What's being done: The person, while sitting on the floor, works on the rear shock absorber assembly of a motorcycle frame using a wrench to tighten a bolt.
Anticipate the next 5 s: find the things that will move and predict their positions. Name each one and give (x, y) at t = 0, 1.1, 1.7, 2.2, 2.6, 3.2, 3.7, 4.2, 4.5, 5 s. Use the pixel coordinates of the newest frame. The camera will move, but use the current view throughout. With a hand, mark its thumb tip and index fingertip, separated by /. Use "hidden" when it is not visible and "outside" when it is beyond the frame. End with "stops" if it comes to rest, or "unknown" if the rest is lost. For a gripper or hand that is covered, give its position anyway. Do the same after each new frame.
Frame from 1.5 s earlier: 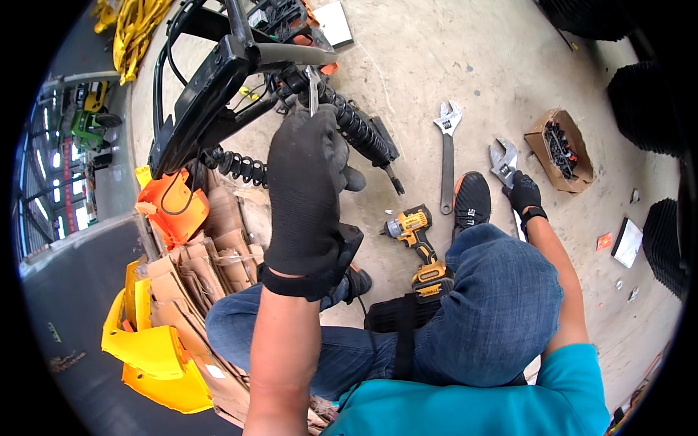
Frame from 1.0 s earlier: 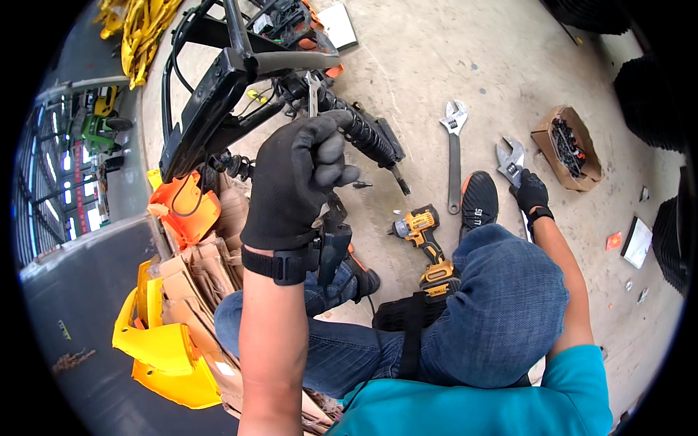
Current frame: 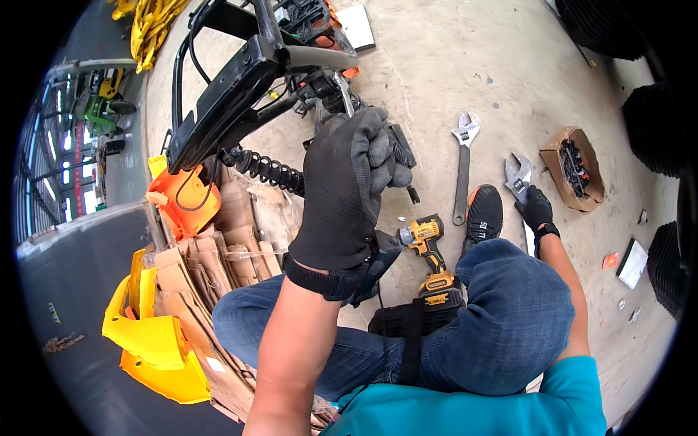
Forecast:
small silver open-end wrench: (347, 100) (342, 124) (340, 111) (345, 106) (343, 108) (347, 93) (362, 79) (363, 81) (365, 83) (378, 88)
left hand: (387, 135)/(403, 118) (352, 155)/(376, 143) (352, 161)/(361, 152) (356, 138)/(359, 123) (355, 127)/(368, 123) (348, 107)/(388, 122) (189, 137)/(162, 120) (232, 109)/(208, 107) (233, 108)/(208, 110) (251, 113)/(220, 108)

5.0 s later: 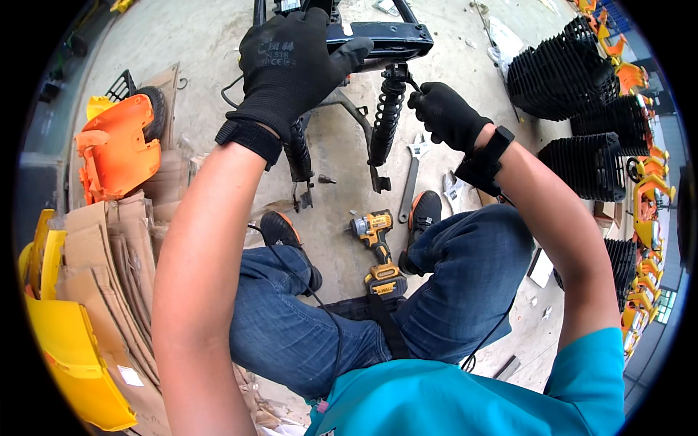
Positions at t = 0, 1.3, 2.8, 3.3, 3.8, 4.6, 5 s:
small silver open-end wrench: (414, 86) (417, 101) (429, 100) (442, 109) (440, 109) (429, 112) (426, 115)
left hand: (364, 48)/(322, 30) (376, 74)/(342, 55) (358, 62)/(316, 53) (347, 40)/(306, 40) (345, 35)/(299, 34) (336, 34)/(299, 31) (347, 35)/(302, 32)
right hand: (412, 102)/(412, 111) (407, 119)/(416, 127) (423, 110)/(418, 116) (439, 103)/(418, 108) (446, 104)/(423, 107) (429, 109)/(414, 112) (426, 114)/(414, 114)

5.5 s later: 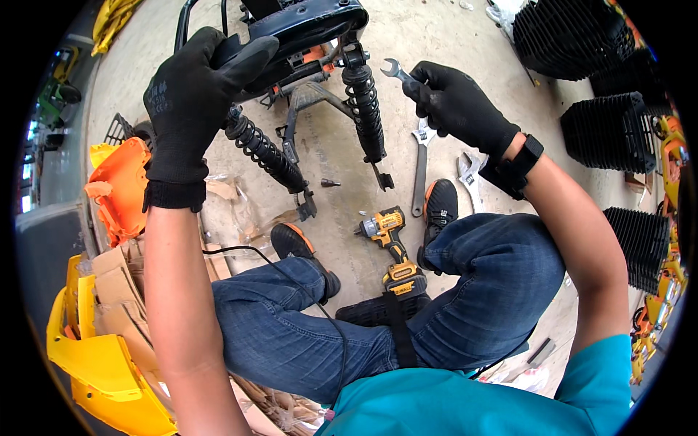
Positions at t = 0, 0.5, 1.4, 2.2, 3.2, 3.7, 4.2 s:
small silver open-end wrench: (407, 80) (391, 72) (379, 70) (372, 68) (378, 79) (375, 77) (381, 69)
right hand: (407, 87)/(413, 98) (405, 82)/(405, 82) (387, 96)/(387, 80) (376, 98)/(380, 82) (365, 110)/(358, 98) (391, 124)/(371, 102) (385, 89)/(393, 90)

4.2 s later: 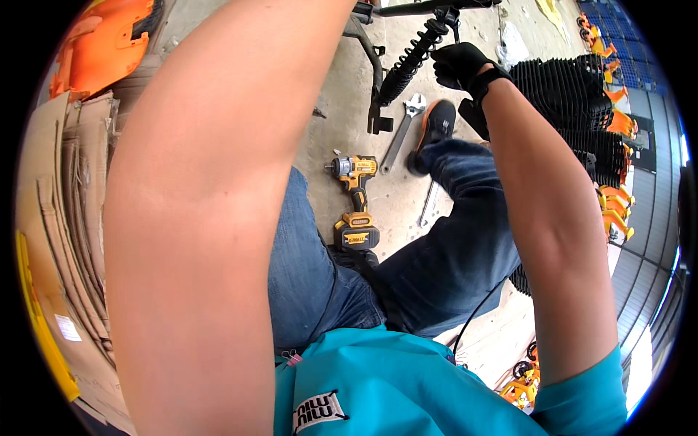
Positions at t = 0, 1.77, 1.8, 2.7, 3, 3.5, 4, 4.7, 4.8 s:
small silver open-end wrench: (456, 35) (499, 55) (496, 57) (401, 143) (407, 126) stops
small dark socket bit: (318, 112) (318, 112) (318, 112) (318, 112) (318, 112) (318, 112) (337, 107) (368, 100) (369, 100)
left hand: outside outside outside (363, 102)/(361, 97) (366, 102)/(364, 102) (312, 151)/(307, 150) (315, 111)/(301, 103) (362, 104)/(363, 99) (362, 104)/(363, 99)
right hand: (431, 51)/(439, 55) (456, 67)/(451, 71) (454, 69)/(450, 78) (385, 153)/(383, 156) (392, 114)/(385, 116) (382, 173)/(383, 179) (385, 139)/(381, 144) (388, 103)/(381, 103) (386, 104)/(379, 104)

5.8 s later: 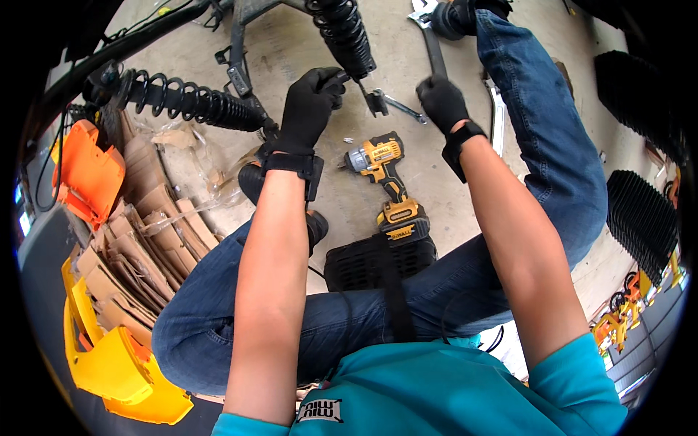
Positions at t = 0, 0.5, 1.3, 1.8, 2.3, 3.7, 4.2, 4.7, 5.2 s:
small silver open-end wrench: (400, 106) (395, 100) (391, 104) (372, 100) (376, 86) (383, 93) (374, 103) (362, 99) (375, 84)
right hand: (415, 92)/(420, 90) (401, 115)/(405, 106) (396, 88)/(405, 84) (388, 100)/(395, 94) (387, 97)/(381, 88) (396, 105)/(397, 103) (402, 109)/(407, 107) (399, 94)/(408, 93) (392, 103)/(390, 97)

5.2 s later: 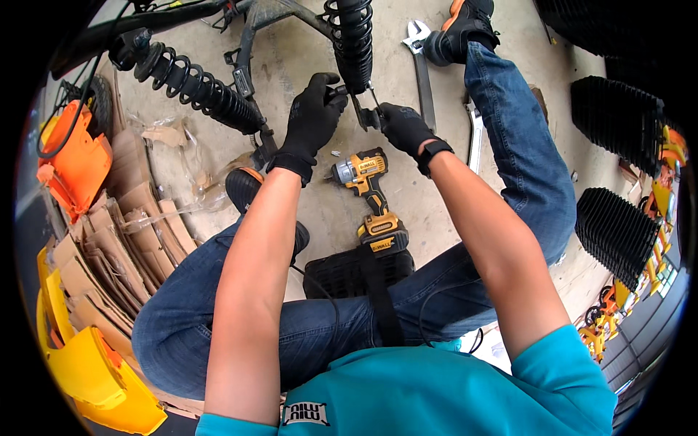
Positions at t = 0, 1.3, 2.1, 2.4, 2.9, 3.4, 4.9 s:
right hand: (380, 121)/(378, 115) (383, 121)/(378, 115) (400, 111)/(399, 109) (375, 117)/(369, 112) (397, 129)/(400, 132) (389, 92)/(397, 96) (403, 102)/(408, 110)

